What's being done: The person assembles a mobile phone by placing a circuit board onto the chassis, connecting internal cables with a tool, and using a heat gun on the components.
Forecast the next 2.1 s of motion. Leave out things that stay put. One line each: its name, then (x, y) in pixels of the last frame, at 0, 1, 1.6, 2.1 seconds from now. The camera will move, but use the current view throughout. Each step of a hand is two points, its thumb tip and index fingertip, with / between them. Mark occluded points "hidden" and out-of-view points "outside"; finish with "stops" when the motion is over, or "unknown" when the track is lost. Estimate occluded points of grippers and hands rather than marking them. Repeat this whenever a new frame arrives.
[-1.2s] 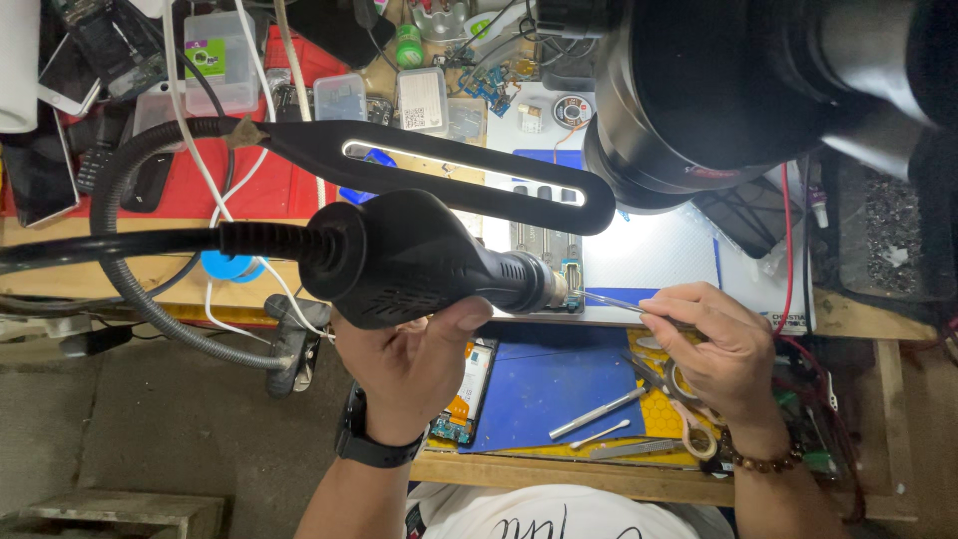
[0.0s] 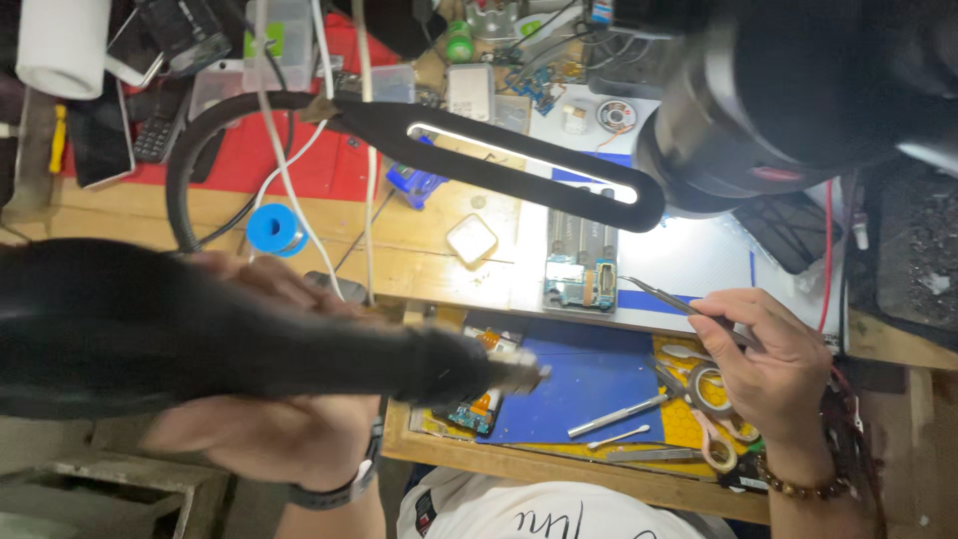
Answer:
black heat gun: (195, 337) (259, 354) (311, 344) (144, 376)
curved metal tweezers: (689, 310) (457, 257) (366, 312) (401, 230)
left hand: (228, 408)/(261, 299) (333, 338)/(282, 313) (382, 335)/(329, 278) (233, 358)/(175, 283)
right hand: (692, 314)/(697, 301) (467, 292)/(455, 242) (382, 341)/(343, 284) (432, 239)/(424, 224)

